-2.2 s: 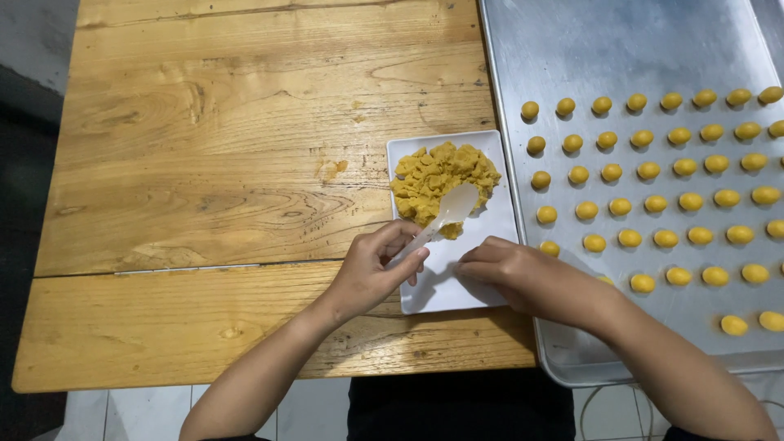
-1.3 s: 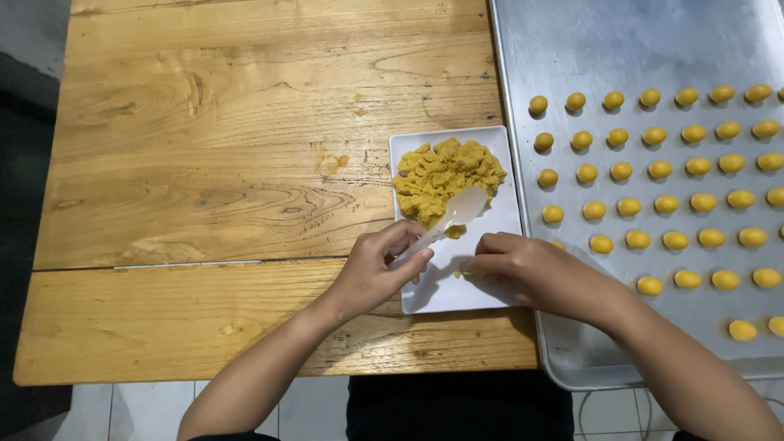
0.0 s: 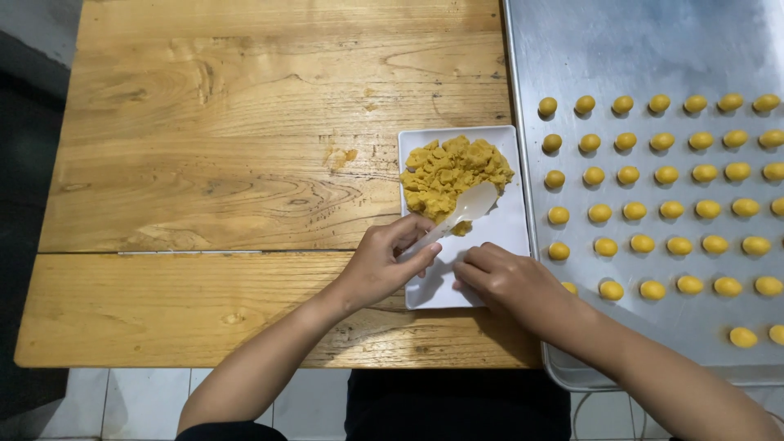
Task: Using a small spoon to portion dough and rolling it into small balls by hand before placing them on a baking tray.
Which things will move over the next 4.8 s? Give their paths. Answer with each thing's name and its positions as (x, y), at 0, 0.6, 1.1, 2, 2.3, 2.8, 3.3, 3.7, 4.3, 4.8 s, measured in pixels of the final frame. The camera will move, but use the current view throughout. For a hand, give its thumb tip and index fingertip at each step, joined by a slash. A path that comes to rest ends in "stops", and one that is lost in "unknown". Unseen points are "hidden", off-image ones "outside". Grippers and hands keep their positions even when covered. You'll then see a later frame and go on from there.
small translucent plastic spoon: (448, 223) (446, 223) (447, 223) (453, 227) (455, 236) (453, 246) (459, 263) (461, 264) (458, 262) (459, 256)
small yellow dough portion: hidden (466, 278) (467, 272) (512, 236) (495, 233) (491, 225) (506, 252) (506, 248) (505, 243) (492, 240)
left hand: (437, 251)/(443, 239) (435, 249)/(443, 237) (436, 250)/(442, 238) (439, 243)/(451, 223) (442, 252)/(455, 234) (446, 261)/(459, 240) (448, 281)/(463, 258) (451, 277)/(467, 261) (453, 273)/(463, 255) (452, 268)/(464, 249)
right hand: (465, 286)/(452, 268) (471, 284)/(460, 278) (487, 292)/(455, 258) (506, 246)/(497, 224) (491, 243)/(489, 211) (486, 232)/(482, 210) (503, 270)/(476, 248) (491, 264)/(482, 256) (486, 250)/(473, 239) (494, 235)/(476, 236)

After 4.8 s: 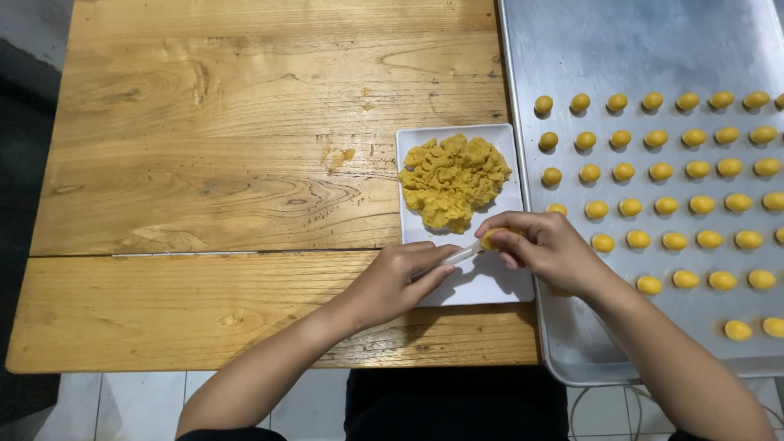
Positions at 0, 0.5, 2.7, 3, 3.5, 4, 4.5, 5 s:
left hand: (453, 266)/(465, 248) (450, 268)/(464, 249) (427, 218)/(457, 155) (445, 156)/(529, 92) (440, 325)/(429, 170) (483, 223)/(556, 141) (457, 195)/(544, 138) (473, 180)/(569, 128)
right hand: (494, 234)/(476, 235) (514, 220)/(482, 222) (433, 274)/(466, 141) (427, 381)/(415, 178) (447, 350)/(374, 208) (452, 317)/(381, 186) (452, 355)/(381, 212) (419, 364)/(360, 238)

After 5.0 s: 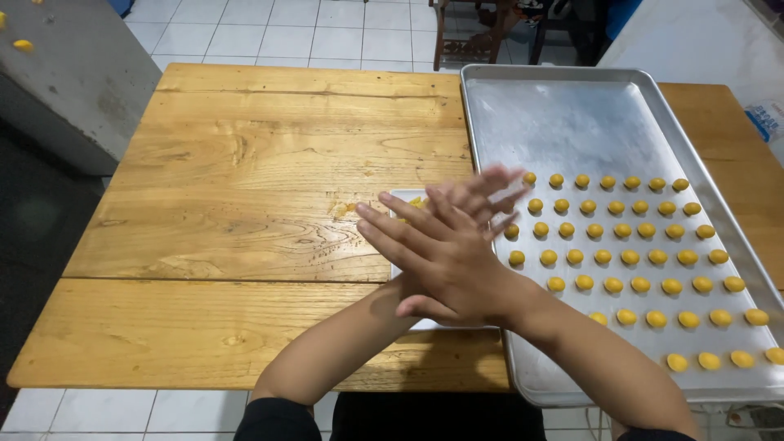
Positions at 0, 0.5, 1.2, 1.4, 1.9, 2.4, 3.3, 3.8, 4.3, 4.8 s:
left hand: (439, 194)/(498, 165) (472, 203)/(533, 200) (436, 186)/(499, 169) (454, 202)/(508, 181) (442, 194)/(495, 167) (448, 210)/(482, 166) (459, 213)/(508, 177) (456, 192)/(505, 170) (436, 208)/(493, 165) (467, 192)/(508, 185)
right hand: (400, 303)/(363, 221) (407, 293)/(368, 218) (399, 300)/(355, 231) (409, 246)/(378, 175) (410, 256)/(376, 191) (408, 279)/(364, 214) (407, 259)/(372, 191) (421, 241)/(392, 173) (416, 270)/(381, 200) (417, 296)/(376, 217)

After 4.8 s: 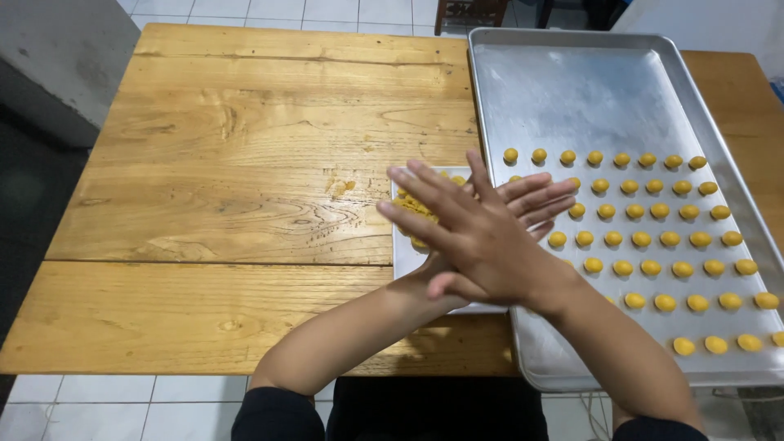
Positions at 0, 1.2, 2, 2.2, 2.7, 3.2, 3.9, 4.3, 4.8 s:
left hand: (482, 176)/(525, 166) (524, 214)/(532, 154) (520, 225)/(534, 163) (525, 223)/(542, 168) (522, 227)/(543, 175) (519, 224)/(538, 180) (521, 226)/(540, 182) (523, 228)/(541, 182) (516, 224)/(536, 181)
right hand: (429, 294)/(382, 205) (507, 213)/(521, 191) (502, 218)/(517, 199) (506, 217)/(520, 200) stops

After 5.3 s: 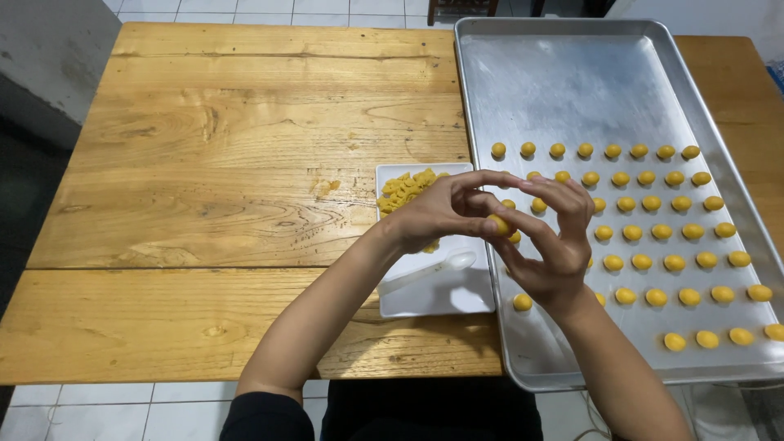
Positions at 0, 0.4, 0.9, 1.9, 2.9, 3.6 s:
small yellow dough portion: (497, 225) (497, 227) (498, 226) (529, 256) (643, 338) (677, 341)
left hand: (498, 232)/(522, 182) (498, 235)/(524, 184) (495, 233)/(524, 184) (523, 274)/(547, 199) (579, 388)/(598, 364) (416, 279)/(409, 270)
right hand: (488, 225)/(498, 209) (487, 226)/(497, 210) (488, 226)/(498, 210) (526, 271)/(524, 243) (638, 355)/(643, 334) (476, 213)/(469, 189)

